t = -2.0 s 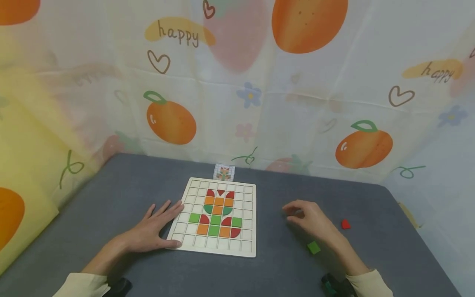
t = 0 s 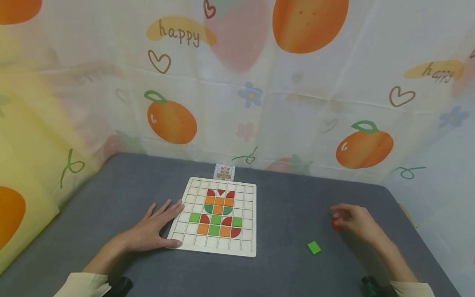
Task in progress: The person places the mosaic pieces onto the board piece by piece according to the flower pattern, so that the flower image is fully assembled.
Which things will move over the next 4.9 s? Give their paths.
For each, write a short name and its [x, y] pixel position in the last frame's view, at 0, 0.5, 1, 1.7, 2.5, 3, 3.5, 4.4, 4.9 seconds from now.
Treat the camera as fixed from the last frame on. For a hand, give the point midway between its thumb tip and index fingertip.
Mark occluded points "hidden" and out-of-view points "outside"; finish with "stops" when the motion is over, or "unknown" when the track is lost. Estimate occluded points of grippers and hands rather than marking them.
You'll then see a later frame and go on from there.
red quarter-circle mosaic piece: [336, 223] [317, 219] [298, 216] [266, 212] [228, 213] [208, 220] [196, 225] [192, 227] [192, 227]
right hand: [327, 216] [309, 211] [289, 208] [258, 206] [220, 212] [199, 215] [187, 219] stops

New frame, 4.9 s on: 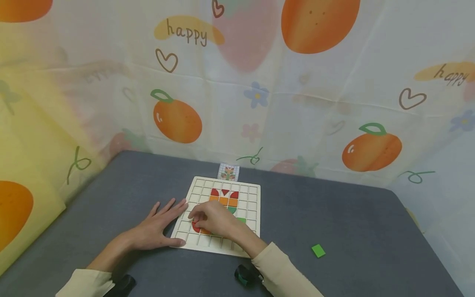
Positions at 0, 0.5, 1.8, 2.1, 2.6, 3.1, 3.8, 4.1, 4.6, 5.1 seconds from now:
green square mosaic piece: [318, 251] [318, 251] [318, 251] [318, 251] [318, 251] [318, 251] [321, 250] [318, 249] [296, 239] [276, 235]
right hand: [188, 221] [192, 222] [220, 216] [232, 216] [268, 214] [298, 230] [310, 245] [307, 241] [287, 233] [269, 229]

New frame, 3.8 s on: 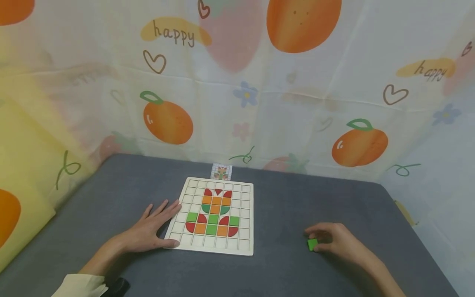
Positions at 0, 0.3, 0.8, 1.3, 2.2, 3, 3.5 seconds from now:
green square mosaic piece: [312, 244] [309, 243] [288, 235] [269, 231] [233, 232] [210, 238] [209, 240]
right hand: [302, 241] [300, 237] [280, 229] [262, 227] [226, 227] [202, 233] [202, 233]

